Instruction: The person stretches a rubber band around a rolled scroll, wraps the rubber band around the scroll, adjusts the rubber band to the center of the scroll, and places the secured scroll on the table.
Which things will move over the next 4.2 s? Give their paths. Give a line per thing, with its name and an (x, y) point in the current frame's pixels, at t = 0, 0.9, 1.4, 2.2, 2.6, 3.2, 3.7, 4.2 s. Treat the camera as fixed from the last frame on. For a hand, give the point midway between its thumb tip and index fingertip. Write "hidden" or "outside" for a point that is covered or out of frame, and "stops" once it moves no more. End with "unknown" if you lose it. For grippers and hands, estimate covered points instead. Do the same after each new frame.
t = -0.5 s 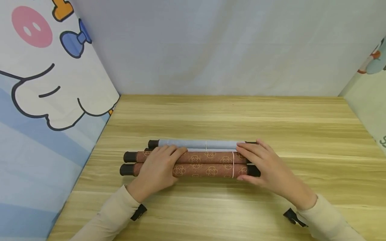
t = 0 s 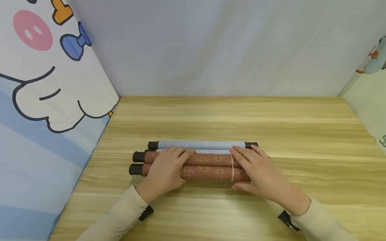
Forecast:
brown patterned rolled scroll: (200, 166) (211, 167) (215, 168) (219, 169) (208, 164) (208, 163) (207, 160) (200, 138)
white rubber band: (232, 167) (237, 172) (231, 172) (227, 170) (217, 164) (216, 163) (214, 160) (206, 138)
left hand: (189, 162) (189, 162) (192, 162) (195, 164) (188, 161) (187, 160) (187, 158) (184, 139)
right hand: (226, 166) (217, 165) (218, 166) (217, 165) (236, 159) (238, 160) (236, 156) (226, 136)

